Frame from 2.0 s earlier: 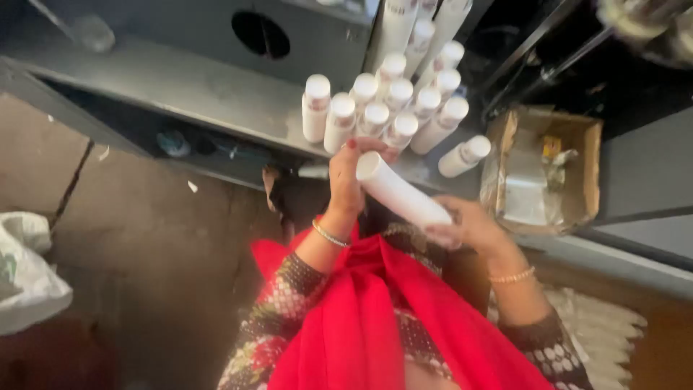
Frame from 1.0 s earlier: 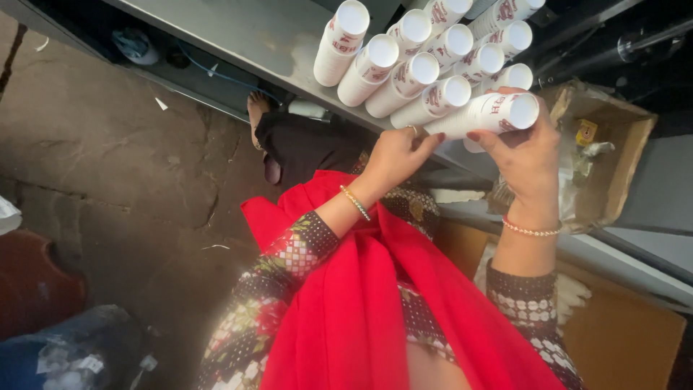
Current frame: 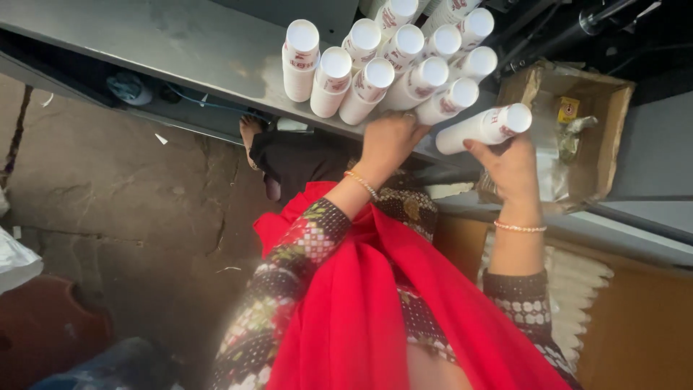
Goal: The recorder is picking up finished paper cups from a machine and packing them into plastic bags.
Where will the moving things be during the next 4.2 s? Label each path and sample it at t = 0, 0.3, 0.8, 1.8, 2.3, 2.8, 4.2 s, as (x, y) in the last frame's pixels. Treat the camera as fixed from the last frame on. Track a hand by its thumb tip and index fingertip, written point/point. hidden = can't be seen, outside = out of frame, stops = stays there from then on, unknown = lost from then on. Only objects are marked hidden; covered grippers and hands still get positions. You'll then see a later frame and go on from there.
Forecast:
stack of white paper cups: (483, 128) (449, 137) (396, 107) (390, 98) (412, 98) stops
stack of white paper cups: (416, 86) (433, 63) stops
clear plastic bag: hidden hidden hidden hidden hidden (543, 99) (432, 170)
left hand: (429, 129)/(409, 130) (414, 124)/(403, 129) (371, 125)/(364, 134) (387, 124)/(377, 144) (367, 159)/(361, 170) (379, 170)/(370, 180) (371, 149)/(379, 149)
right hand: (465, 145)/(488, 119) (431, 154)/(457, 126) (384, 131)/(398, 99) (443, 7)/outside unknown

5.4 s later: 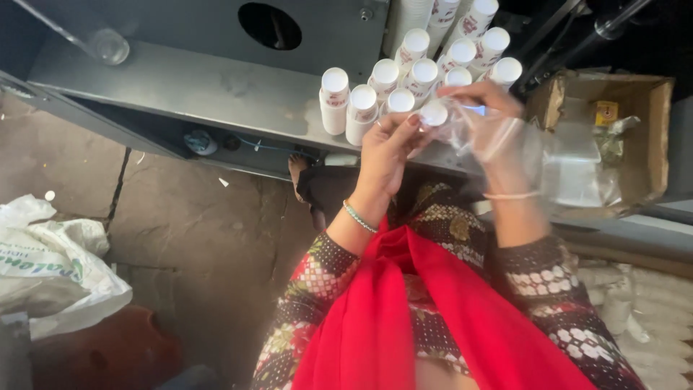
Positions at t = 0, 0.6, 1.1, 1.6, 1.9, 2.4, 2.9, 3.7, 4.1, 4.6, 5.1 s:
stack of white paper cups: (496, 82) (496, 82) (496, 82) (496, 82) (496, 82) (496, 82) (496, 82) (445, 125) (414, 122) stops
stack of white paper cups: (426, 126) (438, 161) (438, 221) (511, 211) hidden hidden hidden hidden hidden hidden hidden
clear plastic bag: (487, 139) (436, 163) (439, 214) (510, 209) hidden hidden hidden hidden hidden hidden hidden
clear plastic bag: hidden hidden hidden hidden hidden (562, 142) (473, 195) (424, 215) (433, 207) (426, 240) (435, 203)
left hand: (413, 128)/(417, 128) (394, 154)/(393, 153) (431, 169)/(436, 161) (451, 194)/(456, 186) (416, 164)/(420, 168) (406, 169)/(411, 172) (477, 234)/(483, 204) (408, 191)/(392, 194) (418, 208)/(432, 194) (415, 195)/(412, 194) (426, 198)/(420, 198)
right hand: (453, 104)/(454, 102) (429, 140)/(428, 136) (453, 171)/(455, 164) (521, 220)/(537, 213) (614, 164)/(613, 161) (576, 124)/(575, 124) (482, 223)/(479, 215) (448, 116)/(468, 108) (442, 142)/(447, 130) (442, 198)/(439, 204) (427, 165)/(429, 166)

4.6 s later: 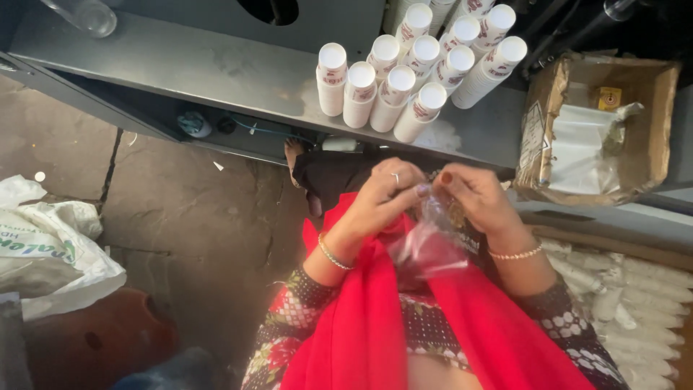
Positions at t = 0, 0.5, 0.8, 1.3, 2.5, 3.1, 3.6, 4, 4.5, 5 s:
stack of white paper cups: (419, 114) (419, 114) (419, 114) (423, 184) hidden hidden hidden hidden hidden hidden
stack of white paper cups: (450, 71) (450, 71) (450, 71) (450, 71) (450, 71) (450, 71) (450, 71) (450, 71) (423, 113) (420, 111)
clear plastic bag: (431, 236) (440, 198) (444, 127) (421, 186) hidden hidden hidden hidden hidden hidden
clear plastic bag: hidden hidden hidden hidden (582, 141) (595, 140) (491, 198) (429, 192) (419, 213) (435, 213)
left hand: (420, 190)/(417, 189) (432, 193)/(425, 193) (408, 115)/(410, 116) (401, 149)/(402, 146) (450, 174)/(451, 177) (448, 174)/(450, 172) (437, 203)/(441, 196) (391, 154)/(386, 166) (427, 195)/(428, 190) (414, 177)/(423, 166)
right hand: (447, 193)/(444, 199) (432, 158)/(434, 159) (451, 86)/(452, 85) (431, 136)/(431, 131) (594, 138)/(591, 139) (622, 116)/(613, 125) (538, 185)/(540, 183) (478, 146)/(482, 146) (433, 115)/(447, 99) (441, 194)/(442, 195)

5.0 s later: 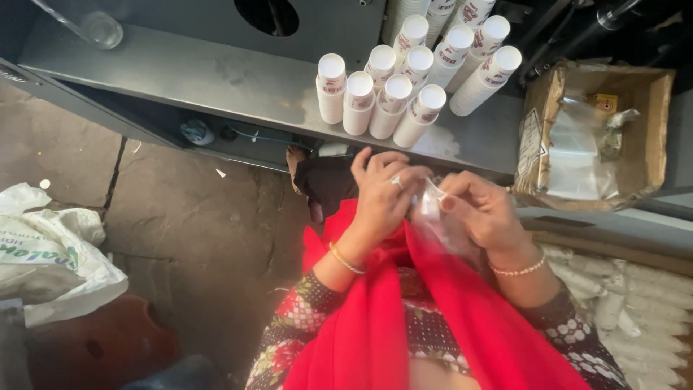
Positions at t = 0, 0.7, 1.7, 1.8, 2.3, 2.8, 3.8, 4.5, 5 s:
stack of white paper cups: (419, 116) (419, 116) (438, 213) (439, 216) hidden hidden hidden hidden hidden
stack of white paper cups: (485, 81) (485, 81) (485, 81) (485, 81) (485, 81) (485, 81) (485, 81) (421, 115) (420, 115)
clear plastic bag: (435, 217) (448, 178) (438, 208) (443, 203) hidden hidden hidden hidden hidden
clear plastic bag: hidden hidden hidden hidden hidden (577, 145) (436, 182) (430, 205) (440, 224)
left hand: (414, 181)/(422, 170) (420, 166)/(426, 163) (424, 169)/(430, 167) (447, 196)/(447, 173) (438, 165)/(441, 169) (431, 169)/(432, 174) (380, 148)/(380, 151) (420, 204)/(430, 196) (409, 178)/(414, 174)
right hand: (441, 198)/(442, 199) (448, 133)/(447, 134) (450, 171)/(448, 162) (475, 141)/(486, 136) (566, 204)/(571, 207) (572, 130)/(570, 125) (518, 214)/(512, 210) (439, 119)/(450, 104) (450, 185)/(444, 189)

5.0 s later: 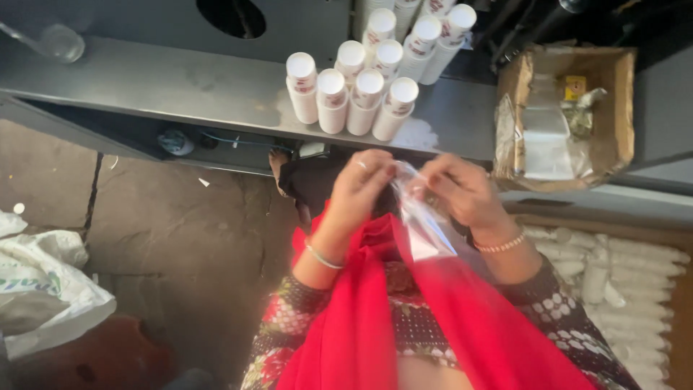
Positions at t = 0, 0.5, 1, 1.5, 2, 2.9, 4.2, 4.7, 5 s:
stack of white paper cups: (395, 109) (395, 109) (398, 115) (402, 217) (413, 227) hidden hidden hidden hidden
stack of white paper cups: (417, 49) (417, 49) (417, 49) (417, 49) (417, 49) (417, 49) (410, 54) (383, 109) (383, 109)
clear plastic bag: (422, 217) (441, 217) (433, 81) (402, 211) (414, 225) hidden hidden hidden hidden
clear plastic bag: hidden hidden hidden hidden hidden (529, 122) (426, 227) (412, 211) (395, 203)
left hand: (388, 173)/(393, 168) (422, 197)/(420, 194) (374, 129)/(376, 126) (390, 140)/(391, 134) (436, 204)/(422, 192) (396, 164)/(399, 165) (397, 168)/(381, 178) (404, 191)/(420, 174) (398, 182)/(408, 148)
right hand: (430, 177)/(424, 181) (409, 157)/(412, 159) (412, 102)/(406, 90) (402, 157)/(404, 152) (439, 201)/(450, 190) (536, 113)/(532, 108) (417, 46)/(425, 29) (410, 120)/(415, 98) (407, 185)/(409, 178)

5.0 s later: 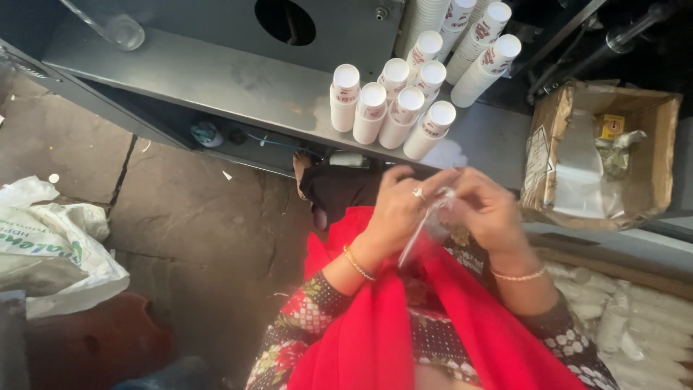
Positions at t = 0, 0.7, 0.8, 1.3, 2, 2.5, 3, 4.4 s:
stack of white paper cups: (429, 130) (429, 130) (429, 130) (445, 176) (433, 244) (587, 291) hidden hidden
clear plastic bag: (428, 222) (462, 204) (474, 176) (445, 174) (442, 236) (587, 291) hidden hidden
clear plastic bag: hidden hidden hidden hidden hidden hidden (585, 158) (481, 191)
left hand: (438, 201)/(454, 170) (446, 195)/(440, 199) (435, 167)/(441, 168) (407, 167)/(408, 166) (467, 229)/(464, 209) (455, 187)/(456, 188) (456, 191)/(457, 192) (412, 169)/(415, 171)
right hand: (447, 205)/(449, 199) (449, 166)/(451, 169) (469, 135)/(470, 137) (438, 155)/(442, 150) (501, 183)/(512, 178) (592, 193)/(589, 198) (594, 153)/(595, 153) (556, 200)/(553, 195)

